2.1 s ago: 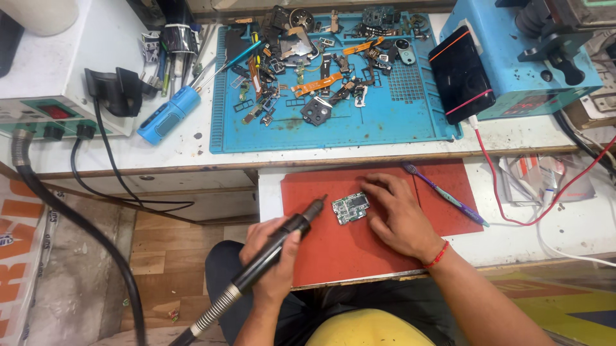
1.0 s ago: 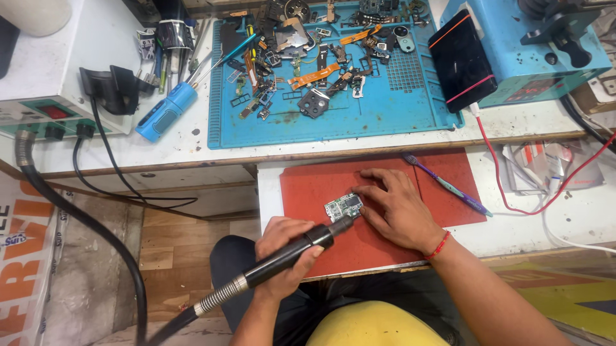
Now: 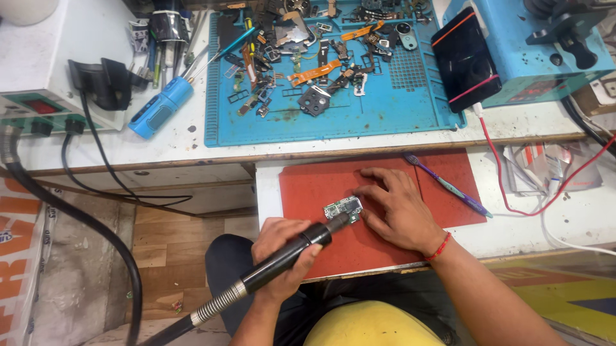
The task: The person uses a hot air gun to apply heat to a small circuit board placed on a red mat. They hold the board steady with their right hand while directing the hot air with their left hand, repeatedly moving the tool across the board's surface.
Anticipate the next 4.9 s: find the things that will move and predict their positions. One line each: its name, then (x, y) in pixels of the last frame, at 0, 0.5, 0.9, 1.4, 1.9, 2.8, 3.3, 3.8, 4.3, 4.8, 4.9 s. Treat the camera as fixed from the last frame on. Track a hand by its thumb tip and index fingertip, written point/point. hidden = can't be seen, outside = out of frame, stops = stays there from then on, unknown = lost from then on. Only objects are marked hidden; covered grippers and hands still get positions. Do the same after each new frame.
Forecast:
black hot air gun: (281, 259) (271, 256) (280, 261) (280, 262) (277, 264) (267, 253) (270, 254) (270, 250) (263, 250) (271, 250) (283, 260)
left hand: (317, 240)/(306, 224) (307, 235)/(296, 220) (314, 243)/(306, 227) (314, 243)/(304, 227) (312, 243)/(301, 225) (303, 233)/(294, 220) (304, 233)/(294, 220) (305, 233)/(294, 219) (298, 228)/(288, 216) (309, 238)/(298, 222) (318, 244)/(306, 224)

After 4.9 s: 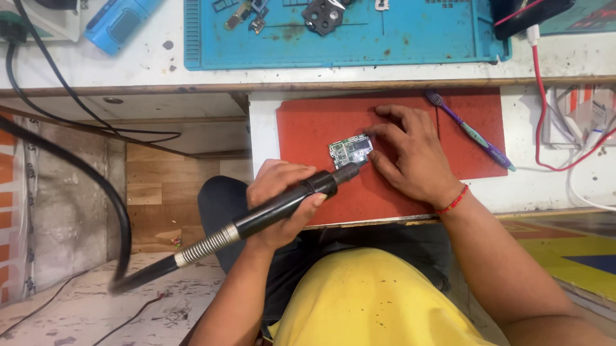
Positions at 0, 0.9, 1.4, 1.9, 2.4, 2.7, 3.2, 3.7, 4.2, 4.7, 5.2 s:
black hot air gun: (280, 207) (259, 187) (262, 189) (272, 190) (269, 191) (283, 204) (273, 203) (271, 198) (268, 196) (264, 192) (262, 192)
small circuit board: (350, 151) (350, 146) (351, 147) (352, 147) (351, 146) (350, 145) (355, 138) stops
left hand: (320, 190)/(307, 168) (306, 169)/(293, 154) (308, 172)/(294, 151) (319, 178)/(303, 154) (314, 173)/(297, 153) (326, 187)/(313, 165) (312, 179)/(299, 162) (312, 181)/(300, 163) (313, 180)/(300, 161) (311, 174)/(298, 158) (308, 172)/(293, 157)
right hand: (375, 153)/(371, 130) (373, 148)/(367, 124) (375, 149)/(367, 124) (374, 149)/(368, 124) (375, 149)/(368, 124) (373, 151)/(366, 123) (364, 156)/(362, 120) (368, 155)/(363, 120) (370, 156)/(365, 121) (371, 156)/(364, 121) (381, 149)/(372, 115)

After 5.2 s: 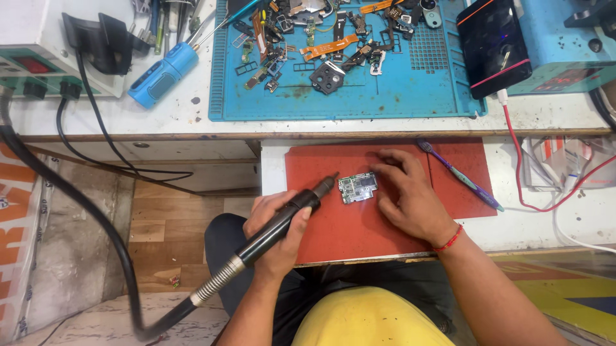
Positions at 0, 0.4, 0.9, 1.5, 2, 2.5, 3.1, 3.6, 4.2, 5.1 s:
black hot air gun: (271, 233) (286, 243) (280, 237) (285, 241) (288, 241) (286, 244) (276, 234) (268, 231) (285, 243) (287, 241)
small circuit board: (357, 187) (349, 197) (350, 200) (348, 199) (353, 189) (359, 182) (359, 189) (357, 184) (347, 195) (346, 196)
left hand: (314, 215)/(300, 201) (325, 228)/(312, 208) (326, 225)/(311, 206) (325, 225)/(311, 206) (328, 225)/(314, 204) (324, 223)/(310, 206) (320, 223)/(306, 204) (310, 214)/(301, 203) (324, 228)/(312, 208) (324, 225)/(310, 205)
right hand: (378, 196)/(370, 166) (372, 200)/(365, 179) (370, 202)/(364, 181) (371, 203)/(367, 182) (375, 196)/(371, 172) (372, 198)/(367, 170) (376, 199)/(365, 172) (374, 196)/(370, 166) (370, 199)/(364, 178) (367, 201)/(358, 179)

